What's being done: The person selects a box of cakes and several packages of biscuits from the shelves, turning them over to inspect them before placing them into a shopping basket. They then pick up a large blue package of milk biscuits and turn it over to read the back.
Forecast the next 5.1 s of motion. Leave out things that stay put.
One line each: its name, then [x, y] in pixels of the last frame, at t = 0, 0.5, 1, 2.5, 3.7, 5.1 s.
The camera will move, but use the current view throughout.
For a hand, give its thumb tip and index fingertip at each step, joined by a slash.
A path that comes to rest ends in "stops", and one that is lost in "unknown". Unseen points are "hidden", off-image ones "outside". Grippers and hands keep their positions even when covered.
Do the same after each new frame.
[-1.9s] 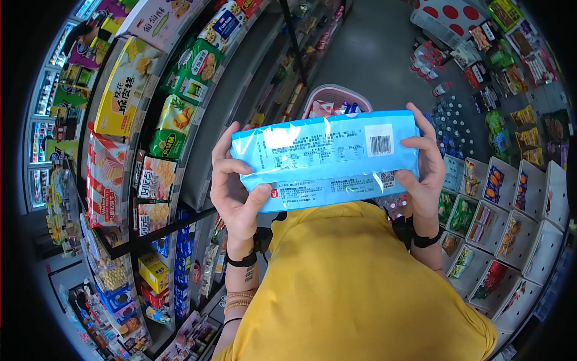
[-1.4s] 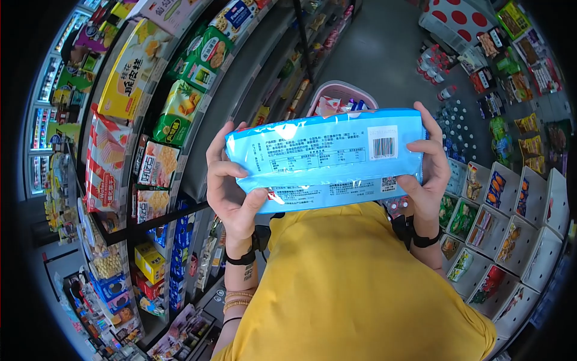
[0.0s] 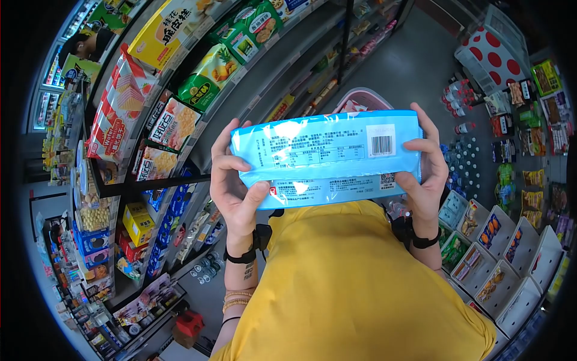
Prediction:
large blue biscuit package: [326, 158] [335, 159] [339, 160] [341, 162] [335, 161] [329, 157]

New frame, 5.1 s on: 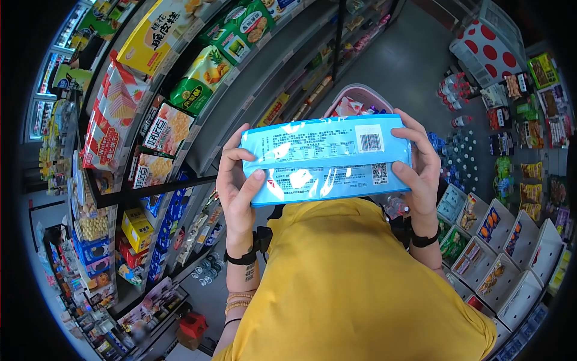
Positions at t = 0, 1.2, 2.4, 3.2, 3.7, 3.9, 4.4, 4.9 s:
large blue biscuit package: [325, 160] [321, 141] [363, 123] [357, 114] [353, 106] [357, 108] [373, 116] [375, 118]
right hand: [395, 166]/[395, 131] [389, 166]/[396, 122] [400, 183]/[437, 154] [404, 162]/[435, 124] [411, 149]/[436, 106] [413, 151]/[438, 108] [423, 162]/[447, 125] [429, 164]/[452, 127]

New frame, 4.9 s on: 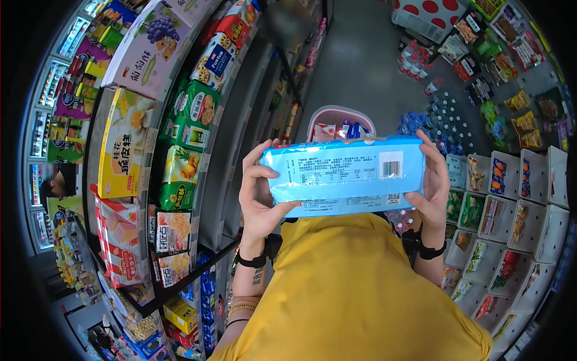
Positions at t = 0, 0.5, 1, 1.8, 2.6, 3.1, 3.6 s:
large blue biscuit package: [342, 178] [339, 180] [344, 180] [354, 179] [364, 190] [380, 204] [376, 209]
left hand: [304, 200]/[278, 177] [300, 204]/[273, 181] [305, 203]/[279, 179] [306, 201]/[287, 177] [313, 210]/[295, 183] [323, 215]/[312, 184] [320, 218]/[310, 190]

